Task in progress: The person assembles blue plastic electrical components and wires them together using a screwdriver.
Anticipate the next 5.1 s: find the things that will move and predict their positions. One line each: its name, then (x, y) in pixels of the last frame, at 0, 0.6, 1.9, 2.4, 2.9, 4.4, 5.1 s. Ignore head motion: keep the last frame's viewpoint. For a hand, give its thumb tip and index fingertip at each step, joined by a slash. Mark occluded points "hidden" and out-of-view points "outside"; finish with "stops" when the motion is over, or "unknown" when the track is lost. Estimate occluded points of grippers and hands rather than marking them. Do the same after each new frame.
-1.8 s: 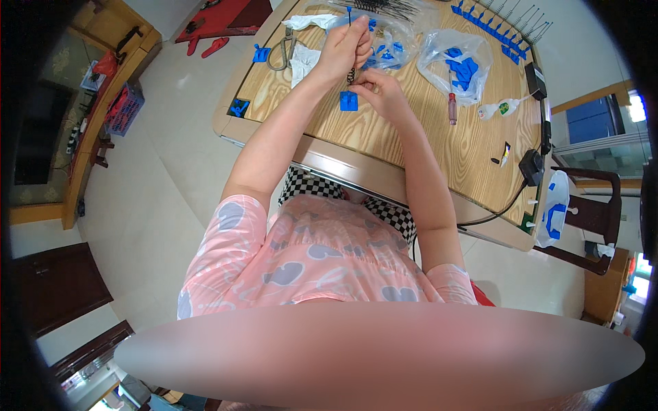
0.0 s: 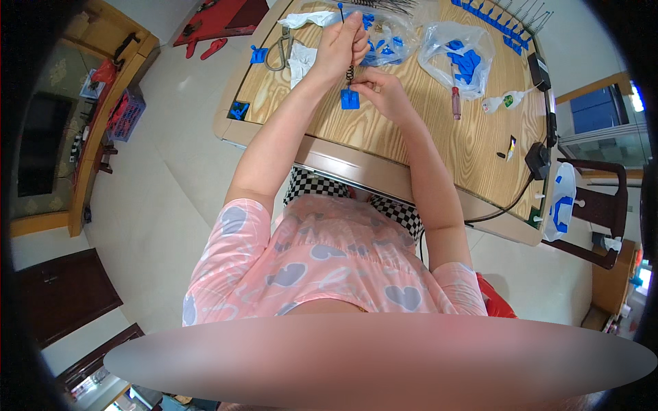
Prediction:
black coiled wire antenna with blue plastic base and tip: (350, 68) (349, 67) (347, 58) (339, 63) (333, 65) (327, 78) (325, 78)
left hand: (355, 13)/(350, 42) (354, 14)/(349, 42) (358, 37)/(352, 62) (354, 44)/(350, 68) (347, 43)/(347, 68) unknown
right hand: (353, 89)/(354, 83) (353, 90)/(355, 85) (355, 93)/(353, 83) (350, 100)/(354, 94) stops

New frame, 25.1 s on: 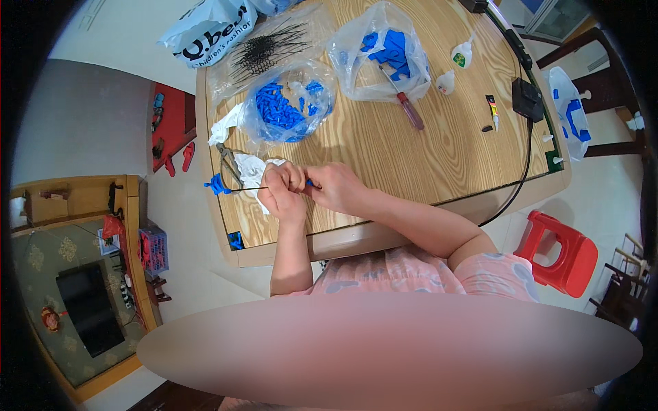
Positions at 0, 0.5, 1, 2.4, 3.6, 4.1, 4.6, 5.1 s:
black coiled wire antenna with blue plastic base and tip: (270, 187) (270, 185) (272, 188) (271, 185) (308, 117) (296, 127) (291, 136) (289, 145)
left hand: (267, 168)/(282, 188) (267, 166)/(281, 186) (269, 168)/(282, 188) (267, 168)/(282, 186) (325, 180)/(312, 165) (311, 175)/(315, 172) (306, 183)/(317, 180) (309, 187)/(320, 185)
right hand: (305, 189)/(309, 183) (306, 189)/(308, 182) (305, 189)/(307, 182) (304, 188)/(307, 182) (308, 156)/(316, 156) (306, 156)/(308, 160) (304, 161)/(306, 162) (303, 169)/(305, 172)

